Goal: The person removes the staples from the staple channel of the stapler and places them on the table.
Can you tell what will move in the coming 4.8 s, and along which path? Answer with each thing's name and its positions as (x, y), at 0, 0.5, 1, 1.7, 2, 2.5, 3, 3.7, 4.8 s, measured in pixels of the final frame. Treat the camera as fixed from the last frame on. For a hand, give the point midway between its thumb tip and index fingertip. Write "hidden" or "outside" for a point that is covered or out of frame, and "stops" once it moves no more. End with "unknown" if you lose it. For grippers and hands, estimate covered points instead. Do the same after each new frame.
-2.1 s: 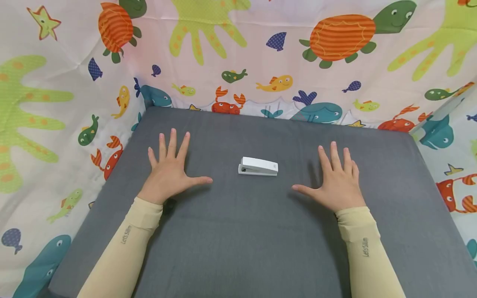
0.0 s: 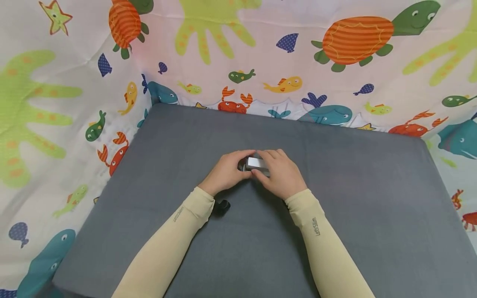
white stapler: (258, 165) (258, 167) (257, 168) (259, 166) (259, 165) (260, 167) (259, 167) (262, 170) (269, 171)
right hand: (256, 162) (257, 165) (256, 166) (260, 165) (261, 164) (262, 163) (264, 161) (267, 161) (275, 159)

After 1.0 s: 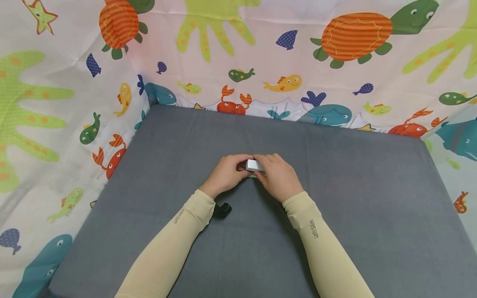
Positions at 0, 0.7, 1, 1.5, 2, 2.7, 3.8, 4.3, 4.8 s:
white stapler: (257, 167) (259, 165) (259, 164) (260, 166) (259, 166) (262, 168) (269, 169) (273, 169) (274, 169)
right hand: (256, 164) (260, 164) (261, 162) (262, 161) (264, 159) (267, 159) (276, 156) (280, 156) (283, 156)

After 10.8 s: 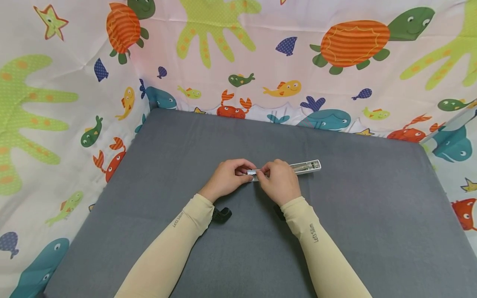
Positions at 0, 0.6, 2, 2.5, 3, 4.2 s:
white stapler: (297, 169) (296, 169) (297, 168) (296, 168) (299, 168) (283, 171)
small strip of silver staples: (253, 172) (252, 172) (253, 171) (252, 170) (253, 170) (329, 176)
left hand: (256, 173) (256, 173) (257, 171) (257, 171) (257, 171) (218, 165)
right hand: (262, 172) (261, 172) (261, 171) (259, 170) (261, 169) (337, 176)

